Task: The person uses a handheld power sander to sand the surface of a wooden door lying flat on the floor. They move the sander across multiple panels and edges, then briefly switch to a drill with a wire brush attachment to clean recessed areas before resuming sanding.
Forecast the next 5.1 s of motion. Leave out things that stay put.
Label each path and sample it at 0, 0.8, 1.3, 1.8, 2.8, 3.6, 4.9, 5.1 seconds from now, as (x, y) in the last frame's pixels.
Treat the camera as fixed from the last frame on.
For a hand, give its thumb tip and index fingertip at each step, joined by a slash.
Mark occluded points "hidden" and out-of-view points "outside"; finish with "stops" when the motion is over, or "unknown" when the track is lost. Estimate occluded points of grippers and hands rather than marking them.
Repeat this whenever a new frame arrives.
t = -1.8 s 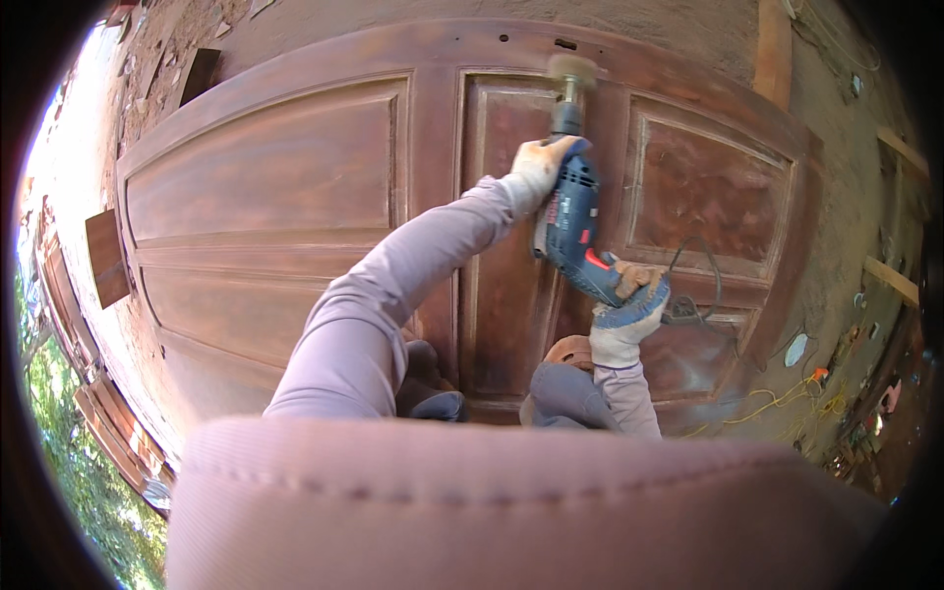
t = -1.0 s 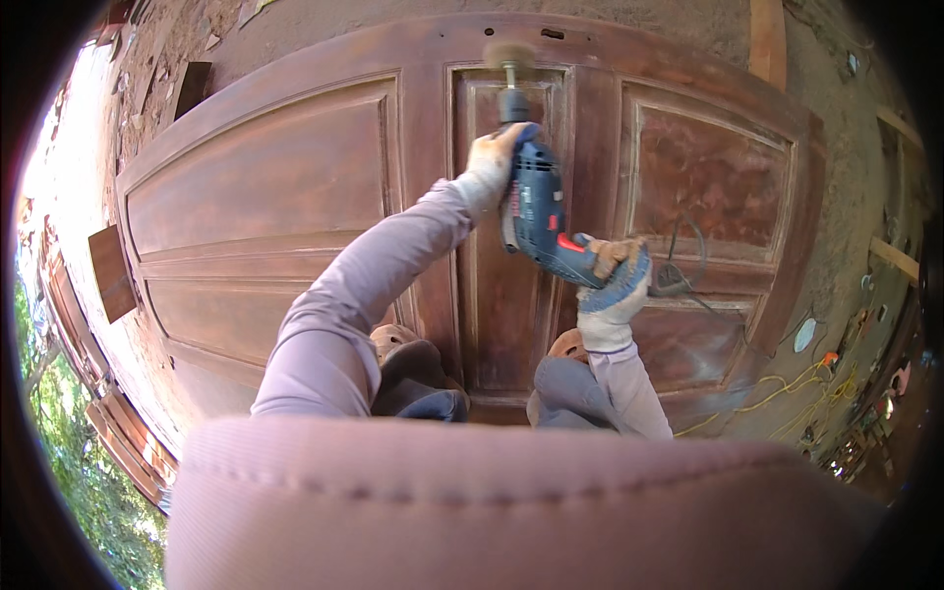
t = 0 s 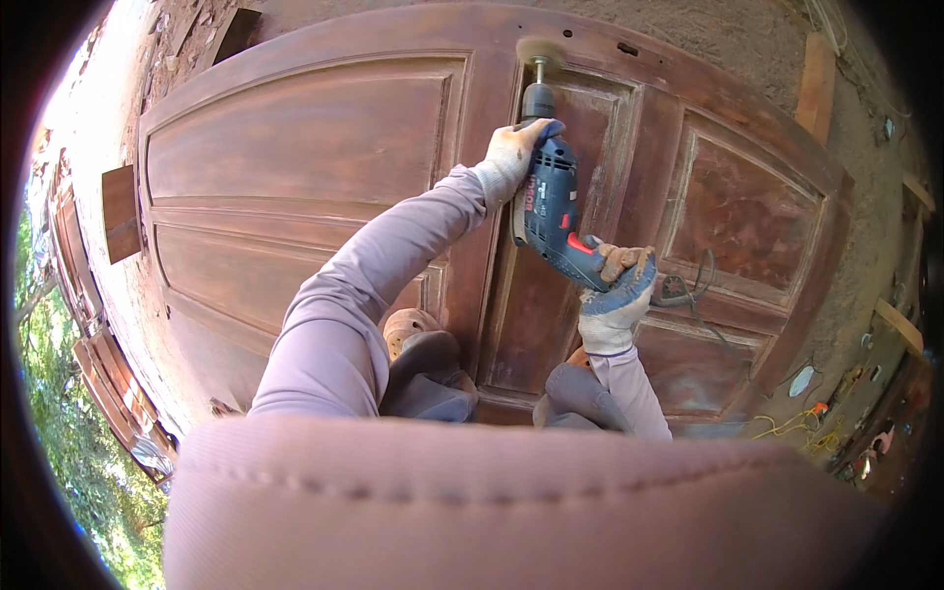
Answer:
blue corded power drill: (550, 201) (589, 211) (588, 208) (573, 207) (555, 202) (572, 203) (736, 206) (737, 259)
worn brown brush wheel: (540, 52) (595, 65) (591, 61) (568, 59) (547, 50) (571, 58) (646, 84) (626, 166)
left hand: (556, 123)/(565, 132) (597, 139)/(602, 144) (595, 135)/(599, 142) (577, 133)/(584, 138) (557, 122)/(565, 125) (582, 129)/(585, 138) (706, 138)/(715, 147) (694, 202)/(703, 205)
right hand: (658, 258)/(631, 270) (679, 276)/(655, 283) (680, 272)/(654, 279) (674, 268)/(649, 275) (658, 253)/(634, 262) (667, 266)/(643, 272) (842, 212)/(827, 221) (833, 224)/(821, 238)

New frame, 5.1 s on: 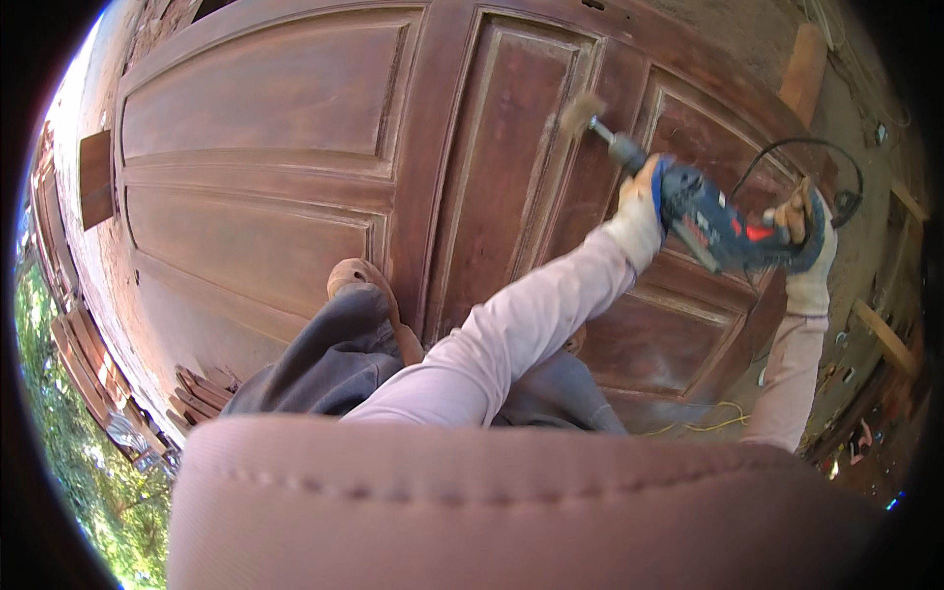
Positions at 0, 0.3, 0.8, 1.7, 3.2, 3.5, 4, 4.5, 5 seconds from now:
blue corded power drill: (702, 217) (706, 211) (694, 198) (679, 247) (676, 183) (612, 168) (598, 207) (592, 221) (589, 139)
worn brown brush wheel: (581, 115) (584, 117) (567, 109) (541, 184) (558, 63) (478, 66) (453, 147) (447, 181) (433, 73)
left hand: (656, 156)/(666, 161) (660, 151)/(668, 157) (648, 142)/(655, 144) (633, 194)/(646, 195) (625, 118)/(636, 122) (552, 105)/(568, 110) (530, 165)/(543, 169) (527, 186)/(541, 184) (520, 99)/(529, 106)
right hand: (810, 186)/(796, 200) (811, 182)/(796, 197) (803, 170)/(789, 185) (788, 190)/(773, 204) (794, 170)/(777, 179) (731, 140)/(715, 153) (705, 148)/(695, 171) (697, 142)/(683, 166) (704, 83)/(693, 105)

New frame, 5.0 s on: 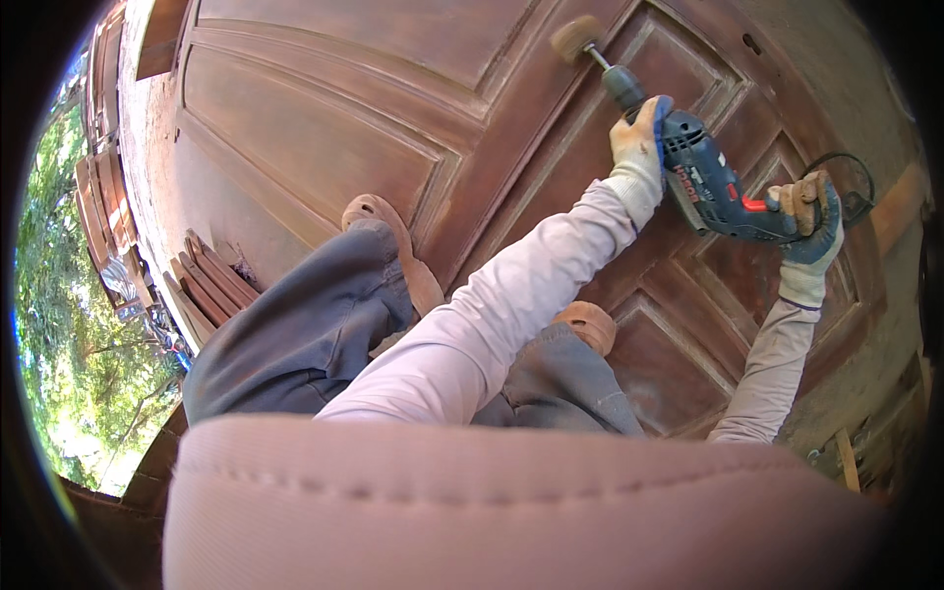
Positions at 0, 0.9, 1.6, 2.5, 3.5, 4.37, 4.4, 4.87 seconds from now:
blue corded power drill: (702, 177) (644, 255) (668, 251) (683, 213) (661, 236) (749, 157) (749, 158) (715, 201)
worn brown brush wheel: (578, 37) (520, 148) (559, 130) (565, 86) (591, 84) (644, 16) (645, 17) (603, 72)
left hand: (653, 104)/(656, 114) (598, 190)/(606, 195) (622, 188)/(628, 194) (636, 145)/(641, 151) (635, 156)/(641, 162) (705, 72)/(709, 83) (706, 72)/(710, 84) (672, 121)/(675, 131)
right hand: (828, 187)/(810, 201) (774, 233)/(754, 256) (792, 244)/(774, 261) (807, 214)/(791, 232) (786, 278)/(761, 287) (862, 169)/(846, 176) (861, 170)/(845, 177) (836, 196)/(817, 208)

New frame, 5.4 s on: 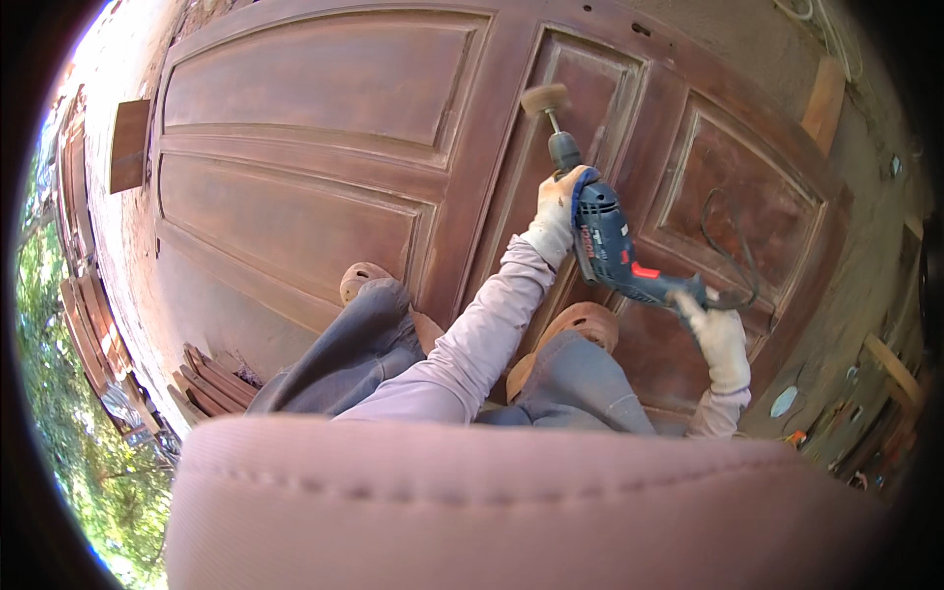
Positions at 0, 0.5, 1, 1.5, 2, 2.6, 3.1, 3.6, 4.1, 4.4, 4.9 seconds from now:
blue corded power drill: (605, 239) (585, 222) (564, 219) (582, 223) (583, 236) (586, 238) (588, 233) (586, 231) (585, 224) stops
worn brown brush wheel: (544, 100) (541, 70) (552, 86) (599, 84) (601, 90) (608, 97) (647, 107) (628, 94) (611, 89) stops
left hand: (582, 173)/(590, 172) (580, 154)/(576, 156) (563, 167)/(571, 167) (605, 169)/(596, 167) (607, 171)/(596, 169) (608, 170)/(596, 169) (627, 171)/(608, 171) (628, 160)/(617, 162) (619, 165)/(611, 166) (616, 162)/(609, 163) (617, 156)/(611, 159)
right hand: (680, 303)/(695, 287) (599, 291)/(630, 254) (565, 274)/(598, 251) (571, 267)/(607, 250) (601, 310)/(615, 274) (592, 309)/(615, 271) (568, 301)/(591, 281) (570, 296)/(609, 259) (565, 275)/(601, 255) (562, 277)/(599, 256) (558, 279)/(604, 245)

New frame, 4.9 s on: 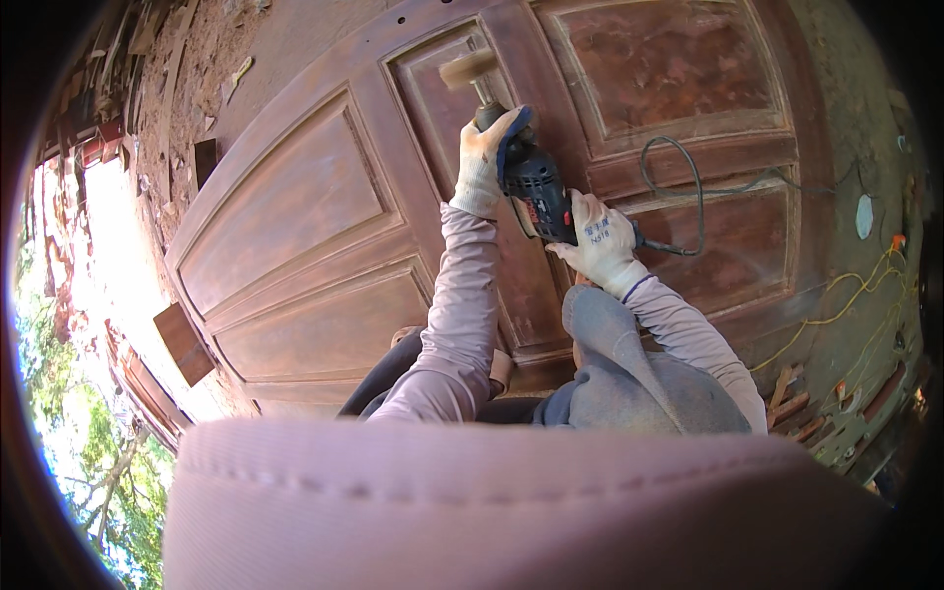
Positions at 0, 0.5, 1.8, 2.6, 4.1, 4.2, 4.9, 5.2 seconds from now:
blue corded power drill: (537, 190) (538, 191) (539, 197) (542, 191) (499, 152) (504, 148) (551, 181) (556, 189)
tan bristly brush wheel: hidden hidden hidden hidden (821, 216) (821, 220) (870, 149) outside
left hand: (517, 111)/(519, 117) (517, 110)/(519, 113) (511, 114)/(514, 119) (516, 113)/(517, 116) (491, 102)/(487, 109) (491, 105)/(487, 112) (535, 100)/(533, 102) (553, 124)/(546, 116)
right hand: (557, 247)/(576, 192) (557, 244)/(575, 191) (584, 251)/(584, 222) (581, 249)/(584, 210) (826, 221)/(837, 244) (816, 215)/(831, 232) (863, 163)/(875, 167) (673, 29)/(703, 2)

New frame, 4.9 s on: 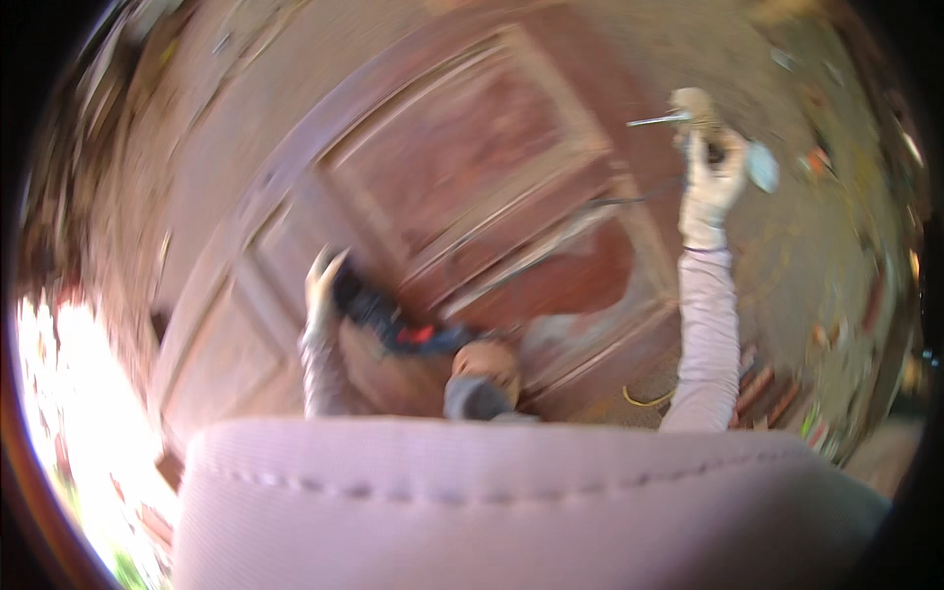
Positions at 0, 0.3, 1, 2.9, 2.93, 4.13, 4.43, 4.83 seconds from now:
blue corded power drill: (376, 314) (375, 323) (362, 339) (389, 340) (389, 340) (394, 331) stops
tan bristly brush wheel: (695, 114) (309, 181) (260, 278) (307, 261) (308, 261) (310, 252) stops
left hand: (341, 254)/(344, 253) (353, 274)/(349, 267) (341, 290)/(341, 278) (311, 276)/(333, 270) (311, 275)/(333, 270) (316, 266)/(335, 262) stops
right hand: (692, 137)/(712, 129) (331, 203)/(331, 168) (285, 282)/(267, 273) (429, 335)/(437, 321) (431, 338)/(437, 322) (465, 355)/(440, 325) stops

